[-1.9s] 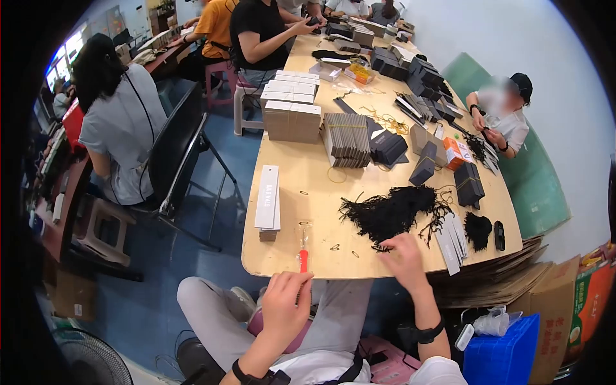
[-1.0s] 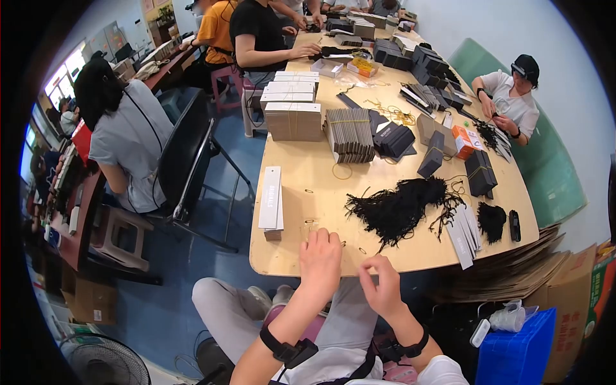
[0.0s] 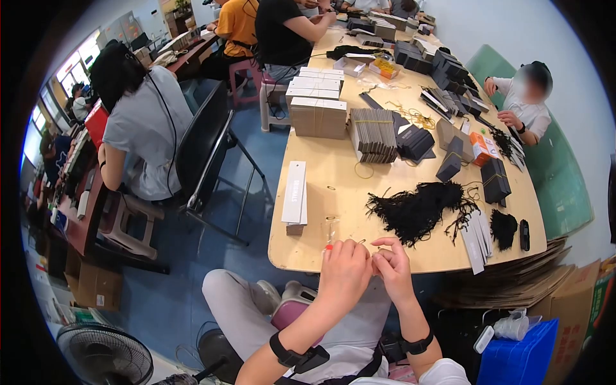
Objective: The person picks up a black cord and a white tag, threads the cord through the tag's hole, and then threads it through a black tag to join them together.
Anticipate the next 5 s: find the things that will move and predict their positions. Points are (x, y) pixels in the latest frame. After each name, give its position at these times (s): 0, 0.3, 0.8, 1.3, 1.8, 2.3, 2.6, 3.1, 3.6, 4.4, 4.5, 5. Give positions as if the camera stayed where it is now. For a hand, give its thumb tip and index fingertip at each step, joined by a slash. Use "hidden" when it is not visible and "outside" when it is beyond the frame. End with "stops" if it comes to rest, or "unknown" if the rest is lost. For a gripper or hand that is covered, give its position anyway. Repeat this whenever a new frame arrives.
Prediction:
black cord: (376, 255) (375, 258) (372, 264) (371, 265) (370, 269) (370, 271) (372, 270) (376, 273) (379, 282) (343, 309) (339, 312) (337, 311)
small safety pin: (372, 253) (374, 255) (371, 261) (370, 264) (369, 268) (369, 270) (372, 268) (373, 274) hidden hidden hidden hidden
left hand: (367, 260)/(362, 257) (366, 264)/(363, 259) (364, 268)/(363, 262) (364, 269)/(362, 265) (363, 277)/(362, 271) (361, 279)/(361, 271) (363, 279)/(363, 273) (372, 282)/(370, 278) (360, 300)/(357, 299) (350, 331)/(351, 330) (350, 338)/(351, 336) (340, 327)/(340, 324)
right hand: (375, 256)/(375, 243) (379, 255)/(378, 248) (379, 259)/(379, 249) (376, 258)/(376, 249) (380, 261)/(377, 257) (377, 266)/(375, 255) (378, 265)/(377, 259) (377, 274)/(379, 273) (406, 245)/(401, 245) (365, 336)/(357, 325) (365, 303)/(355, 298) (341, 309)/(339, 307)

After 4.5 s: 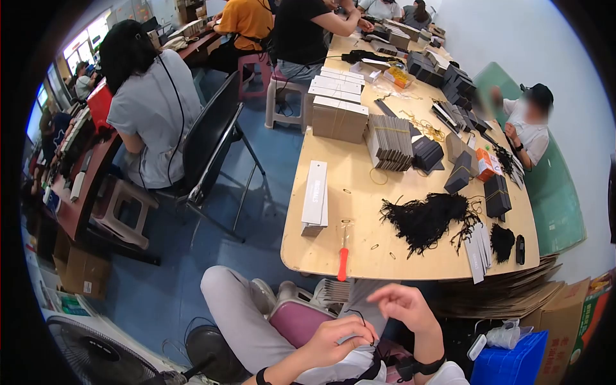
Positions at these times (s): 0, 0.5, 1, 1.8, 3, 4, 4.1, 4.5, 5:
black cord: (358, 316) (354, 315) (337, 308) (337, 306) (336, 307) (342, 319) (345, 321) (347, 322) (337, 314)
left hand: (370, 342)/(369, 339) (356, 331)/(356, 328) (329, 311)/(332, 309) (332, 309)/(329, 304) (334, 313)/(331, 310) (339, 316)/(336, 313) (343, 320)/(341, 317) (336, 325)/(332, 315) (323, 319)/(327, 315)
right hand: (383, 307)/(373, 302) (360, 313)/(358, 310) (334, 316)/(340, 311) (339, 312)/(345, 304) (341, 313)/(346, 306) (345, 322)/(348, 315) (347, 324)/(348, 317) (357, 319)/(359, 315) (351, 315)/(354, 311)

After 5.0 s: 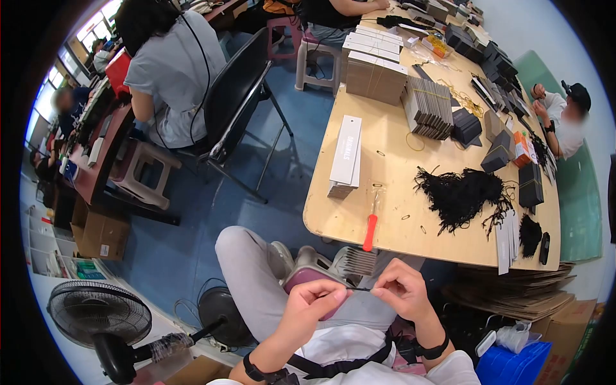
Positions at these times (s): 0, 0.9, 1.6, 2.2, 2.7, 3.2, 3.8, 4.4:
black cord: (358, 290) (354, 300) (347, 295) (351, 286) (354, 283) (354, 279) (356, 288) (365, 295)
left hand: (341, 293)/(347, 289) (351, 304)/(357, 303) (352, 299)/(355, 290) (352, 288)/(350, 283) (346, 286)/(351, 281) (348, 282)/(353, 277) (350, 290)/(352, 284) (355, 295)/(361, 294)
right hand: (373, 292)/(377, 287) (363, 300)/(366, 294) (365, 300)/(366, 293) (360, 286)/(366, 282) (358, 285)/(360, 277) (362, 282)/(360, 271) (364, 286)/(364, 280) (355, 299)/(354, 283)

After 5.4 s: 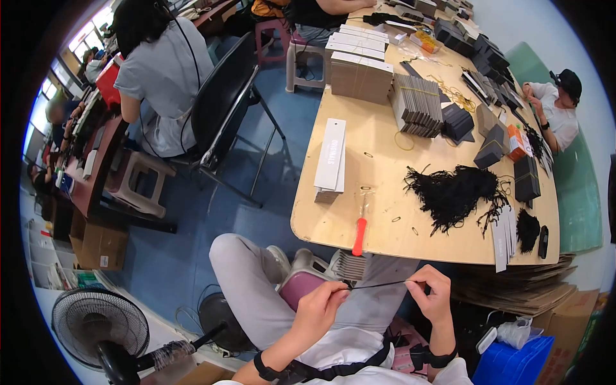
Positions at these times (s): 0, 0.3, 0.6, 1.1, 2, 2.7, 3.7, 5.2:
black cord: (377, 285) (380, 281) (371, 280) (360, 281) (356, 301) (360, 309) (342, 300) (502, 212)
white paper tag: hidden hidden hidden (370, 299) (371, 308) (373, 314) (373, 315) (502, 249)
left hand: (343, 294)/(342, 288) (346, 285)/(344, 281) (345, 280)/(342, 279) (342, 284)/(343, 278) (346, 297)/(341, 293) (359, 320)/(357, 301) (319, 286)/(311, 276) (404, 254)/(418, 235)
right hand: (406, 284)/(410, 283) (411, 280)/(414, 280) (392, 283)/(395, 282) (362, 301)/(362, 299) (370, 307)/(367, 304) (359, 314)/(366, 307) (369, 329)/(368, 306) (455, 236)/(457, 231)

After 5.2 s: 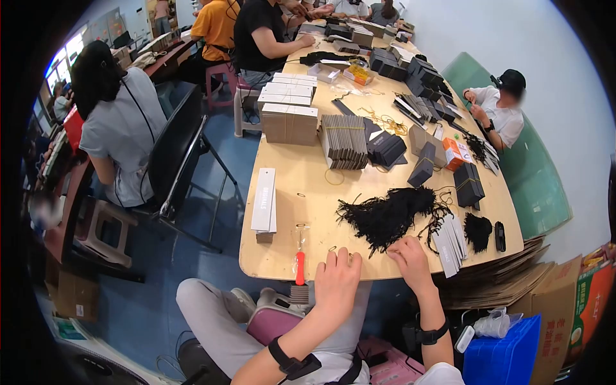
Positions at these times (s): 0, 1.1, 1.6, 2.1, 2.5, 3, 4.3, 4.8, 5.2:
black cord: (388, 249) (373, 279) (368, 272) (352, 276) (347, 275) (367, 268) (363, 271) (361, 269) (357, 272)
small safety pin: hidden hidden (347, 260) (347, 274) (344, 273) (344, 284) (334, 298) (335, 295) (332, 304)
left hand: (343, 278)/(352, 259) (337, 266)/(333, 258) (344, 261)/(339, 259) (342, 279)/(344, 263) (339, 280)/(339, 262) (338, 286)/(338, 280) (327, 296)/(326, 295) (330, 299)/(330, 291) (325, 303)/(321, 300)
right hand: (393, 254)/(394, 249) (341, 316)/(342, 312) (368, 277)/(373, 265) (355, 279)/(360, 263) (351, 277)/(357, 265) (345, 285)/(350, 284) (337, 297)/(340, 294) (337, 295)/(342, 293) (337, 302)/(340, 297)

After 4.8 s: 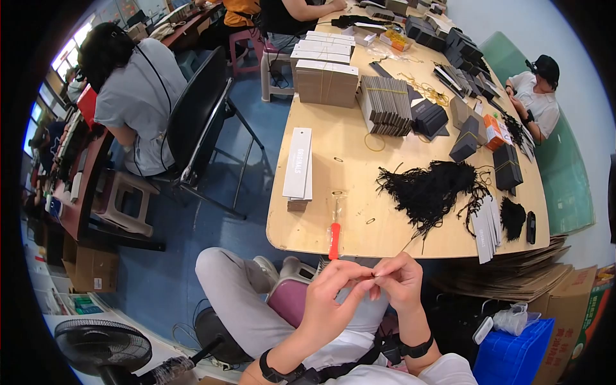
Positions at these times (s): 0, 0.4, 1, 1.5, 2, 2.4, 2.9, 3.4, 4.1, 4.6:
black cord: (405, 248) (401, 252) (350, 292) (350, 320) (343, 314) (350, 321) (349, 320) (345, 322) (367, 316) (366, 312)
left hand: (369, 281)/(369, 272) (363, 286)/(359, 282) (352, 304)/(352, 304) (348, 338)/(347, 336) (335, 315)/(338, 310) (344, 330)/(347, 325) (341, 327)/(345, 323) (338, 320)/(342, 316) (345, 329)/(352, 327) (342, 324)/(350, 322)
right hand: (375, 276)/(382, 275) (375, 285)/(379, 279) (363, 296)/(363, 298) (360, 318)/(352, 303) (361, 316)/(361, 310) (353, 319)/(346, 312) (350, 318)/(350, 311) (352, 318)/(353, 312) stops

